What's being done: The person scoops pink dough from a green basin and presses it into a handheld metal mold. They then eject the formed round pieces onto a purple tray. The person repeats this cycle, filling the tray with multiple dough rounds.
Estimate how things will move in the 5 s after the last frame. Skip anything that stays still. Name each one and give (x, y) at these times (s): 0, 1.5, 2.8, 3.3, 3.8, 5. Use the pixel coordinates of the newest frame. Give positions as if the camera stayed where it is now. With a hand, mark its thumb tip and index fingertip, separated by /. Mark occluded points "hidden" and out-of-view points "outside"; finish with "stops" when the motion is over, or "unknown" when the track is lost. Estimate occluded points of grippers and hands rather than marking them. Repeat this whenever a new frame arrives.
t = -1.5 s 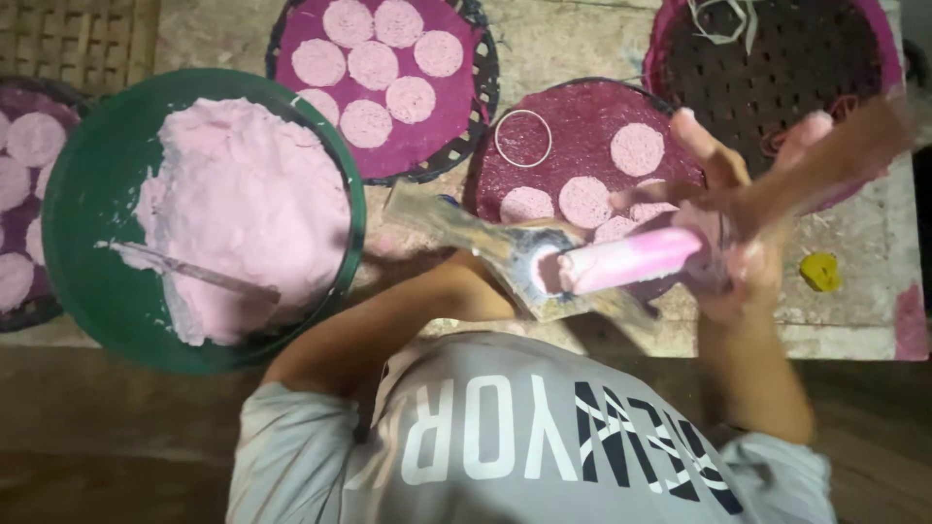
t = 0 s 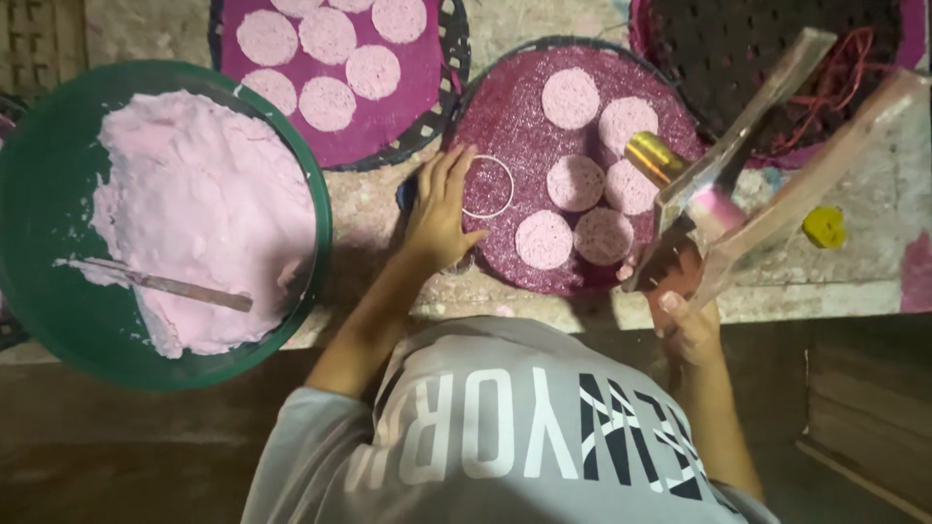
press mold with brass cylinder: (702, 172) (482, 190) (506, 167) (518, 150) (614, 134) (666, 165)
wooden press plunger: (757, 226) (520, 165) (542, 149) (562, 142) (667, 144) (708, 186)
white plastic ring: (484, 186) (491, 196) (491, 196) (491, 196) (498, 200) (508, 194)
left hand: (486, 237)/(470, 152) (391, 98)/(410, 108) (420, 65)/(436, 77) (472, 168)/(479, 143) (490, 229)/(489, 196) (484, 190)/(495, 179)
right hand: (666, 301)/(681, 253) (562, 190)/(593, 246) (568, 180)/(584, 212) (592, 180)/(570, 185) (676, 201)/(630, 180) (704, 238)/(674, 197)

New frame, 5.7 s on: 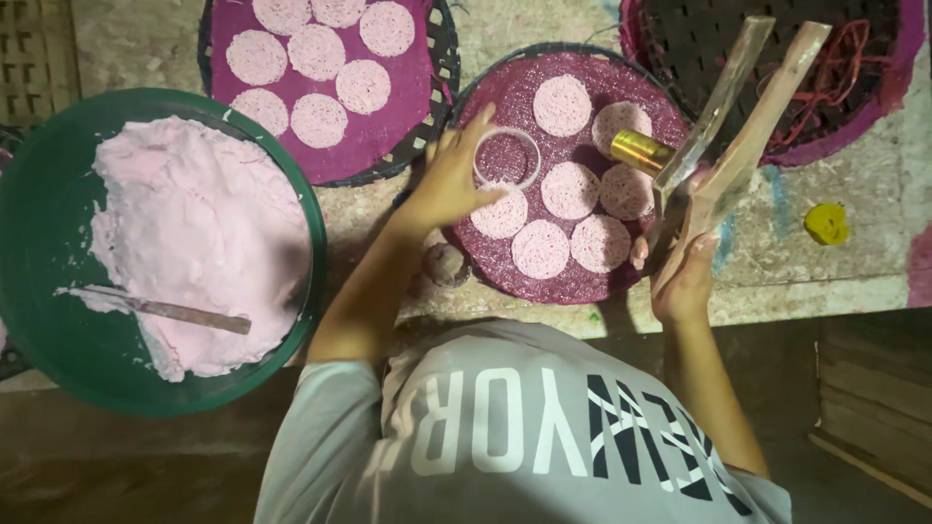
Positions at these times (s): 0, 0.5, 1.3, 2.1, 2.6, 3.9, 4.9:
press mold with brass cylinder: (681, 160) (671, 155) (496, 151) (499, 142) (529, 140) (717, 190) outside
wooden press plunger: (721, 186) (718, 176) (524, 122) (523, 116) (570, 113) (750, 200) outside
white plastic ring: (507, 159) (515, 147) (510, 152) (510, 152) (510, 152) (522, 139) (525, 176)
left hand: (503, 200)/(489, 106) (502, 148)/(494, 91) (374, 50)/(421, 74) (392, 38)/(429, 67) (466, 83)/(500, 94) (533, 139)/(529, 137) (325, 500)/(352, 450)
right hand: (717, 236)/(670, 199) (709, 231)/(666, 197) (558, 132)/(570, 160) (560, 129)/(572, 154) (609, 124)/(621, 162) (749, 241)/(695, 231) outside/(375, 493)

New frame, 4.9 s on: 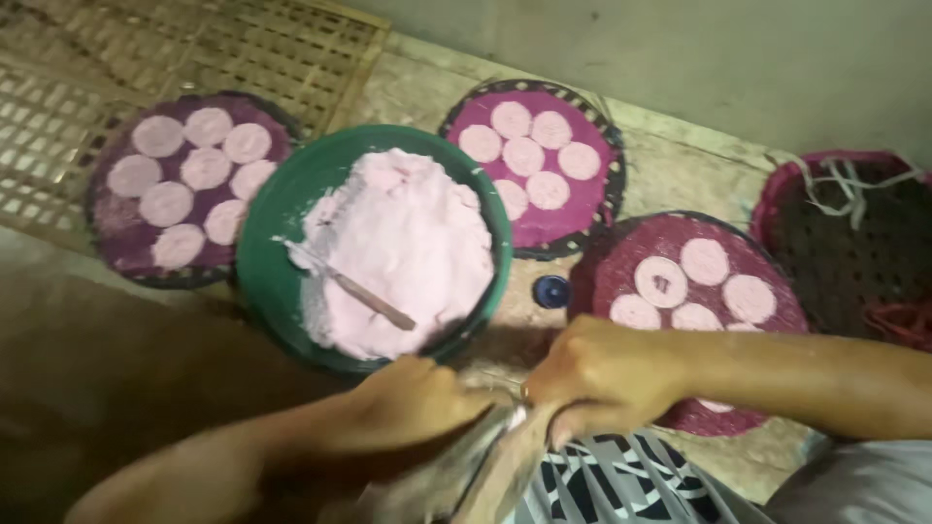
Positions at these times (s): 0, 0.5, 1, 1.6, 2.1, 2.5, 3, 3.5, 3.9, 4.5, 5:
press mold with brass cylinder: (444, 466) (233, 363) (223, 283) (251, 282) (277, 293) (316, 290) (312, 282) (247, 248) (269, 224) (452, 279) (590, 332)
wooden press plunger: (507, 466) (431, 350) (205, 200) (229, 205) (281, 198) (364, 216) (348, 192) (228, 142) (237, 136) (518, 193) (644, 357)
wooden-handled knife: (357, 291) (349, 287) (341, 283) (367, 262) (393, 241) (430, 249) (430, 248) (320, 263) (339, 236) (365, 249) (388, 261)
left hand: (472, 433)/(500, 404) (241, 402)/(314, 367) (269, 278)/(258, 260) (289, 273)/(276, 252) (308, 282)/(286, 247) (371, 293)/(348, 245) (362, 266)/(334, 222) (276, 213)/(196, 179) (282, 201)/(200, 172) (443, 302)/(472, 291) (601, 367)/(628, 340)
right hand: (548, 443)/(560, 408) (457, 302)/(438, 289) (344, 295)/(338, 268) (357, 239)/(358, 232) (417, 233)/(403, 236) (363, 288)/(343, 267) (352, 306)/(348, 267) (351, 280)/(322, 245) (372, 254)/(351, 225) (544, 208)/(537, 132) (645, 379)/(658, 357)

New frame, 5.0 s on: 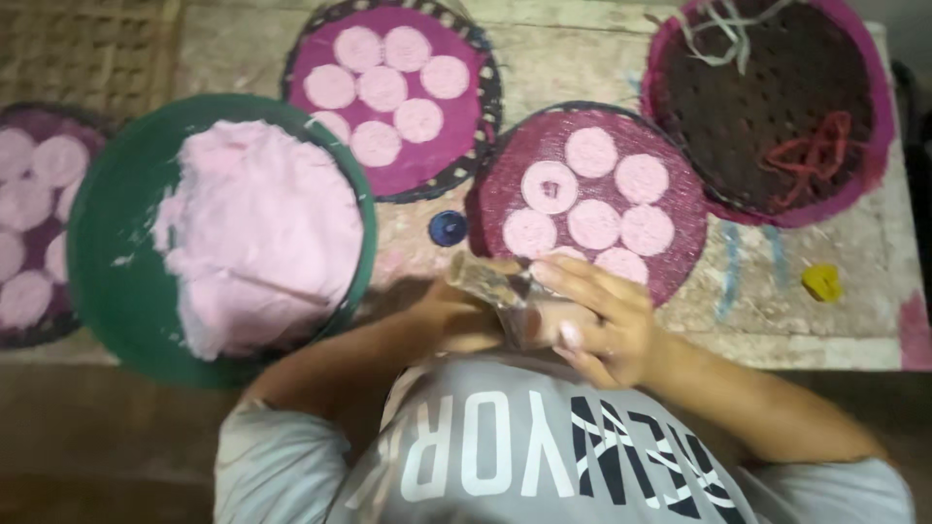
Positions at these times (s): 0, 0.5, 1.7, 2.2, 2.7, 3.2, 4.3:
press mold with brass cylinder: (502, 298) (591, 182) (563, 160) (666, 166) (716, 202) (818, 284) (744, 278)
wooden press plunger: (553, 317) (660, 173) (611, 164) (720, 200) (761, 238) (836, 275) (674, 276)
white plastic ring: (549, 186) (549, 186) (549, 186) (540, 189) (535, 191) (528, 189) (529, 181)
left hand: (525, 328)/(550, 287) (499, 113)/(577, 57) (518, 158)/(518, 156) (537, 202)/(537, 187) (523, 219)/(539, 188) (481, 202)/(454, 158) (543, 212)/(520, 135)
right hand: (564, 335)/(562, 319) (704, 217)/(631, 236) (640, 193)/(607, 215) (712, 245)/(676, 211) (740, 283)/(704, 240) (777, 324)/(788, 307) (654, 281)/(657, 256)

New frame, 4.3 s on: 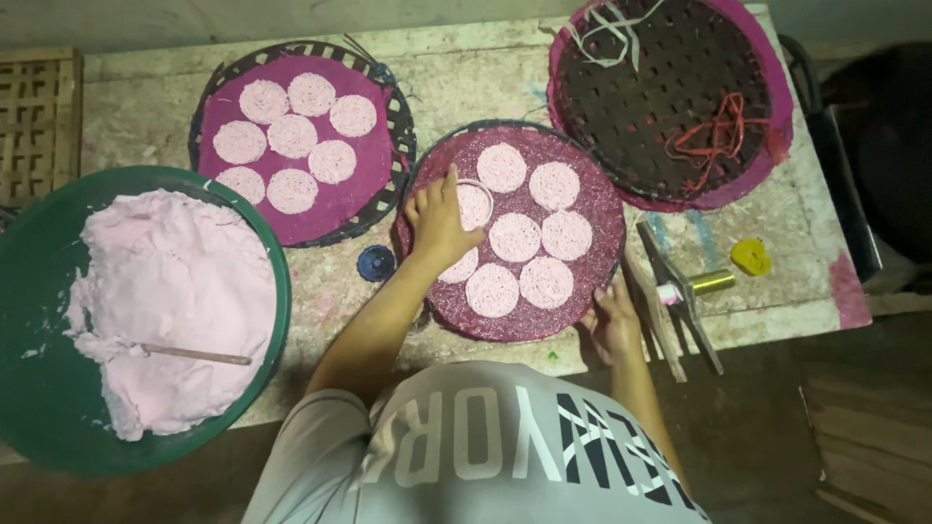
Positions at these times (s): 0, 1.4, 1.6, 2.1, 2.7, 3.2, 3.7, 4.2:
white plastic ring: (466, 205) hidden hidden hidden (360, 308) (459, 264) (421, 244) (391, 304)
round tray with maroon liner: (513, 233) outside (12, 80) (59, 106) stops
dark woven tray with red and white strings: (663, 102) (663, 102) (663, 102) (663, 102) (641, 81) (668, 83) (612, 111) (508, 215)
left hand: (482, 236)/(448, 163) (333, 383)/(286, 335) (326, 387)/(280, 341) (333, 382)/(289, 341) (386, 336)/(344, 289) (475, 293)/(433, 235) (454, 269)/(375, 219) (424, 327)/(359, 272)
right hand: (600, 292)/(603, 267) (131, 65)/(122, 53) (110, 66)/(108, 61) (170, 92)/(181, 83) (663, 119)/(692, 105) (735, 136)/(765, 130) (702, 178)/(715, 160) (622, 211)/(622, 200)

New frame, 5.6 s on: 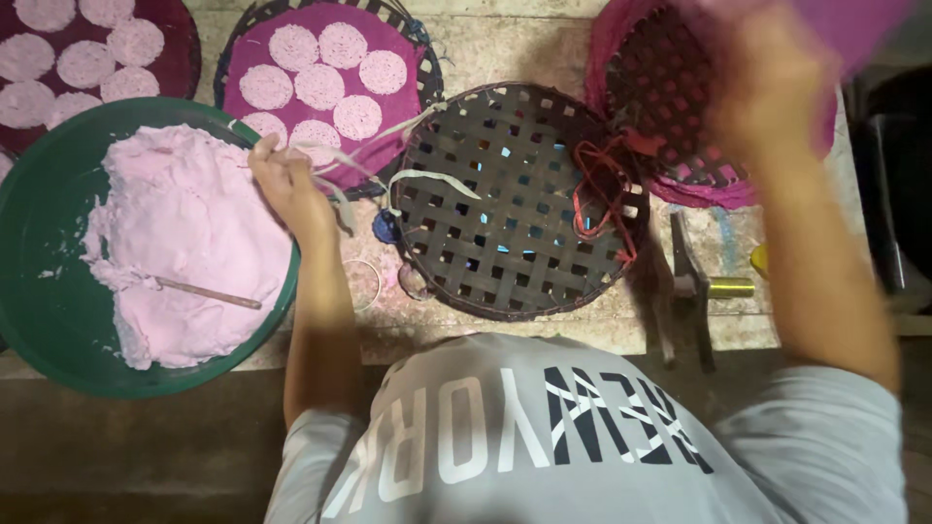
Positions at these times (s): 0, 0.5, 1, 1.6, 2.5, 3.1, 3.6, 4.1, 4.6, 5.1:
press mold with brass cylinder: (693, 285) (693, 285) (693, 285) (693, 285) (693, 285) (776, 296) (592, 182) (484, 217) (490, 227) (461, 212)
wooden press plunger: (658, 291) (658, 291) (658, 291) (658, 291) (658, 291) (756, 324) (597, 176) (491, 180) (488, 192) (468, 186)
white plastic ring: (357, 282) (357, 282) (357, 282) (357, 282) (351, 279) (346, 276) (476, 222) (464, 224) stops
dark woven tray with red and white strings: (517, 201) (517, 201) (517, 201) (535, 175) (513, 186) stops
round purple liner sheet: (830, 36) (465, 208) (499, 190) (487, 123) (518, 166) (475, 150) stops
left hand: (298, 158)/(274, 138) (340, 205)/(328, 167) (441, 206)/(413, 159) (456, 49)/outside (484, 278)/(512, 260) (346, 287)/(344, 276) (473, 236)/(463, 193) (380, 123)/(412, 135) (401, 151)/(416, 161) (370, 131)/(391, 143)
right hand: (752, 44)/(746, 11) (579, 236)/(566, 220) (693, 178)/(714, 150) (618, 204)/(620, 190) (644, 338)/(713, 298) (791, 343)/(800, 305) (675, 248)/(617, 229) (568, 195)/(586, 248) (537, 208)/(576, 249) (512, 209)/(530, 228)

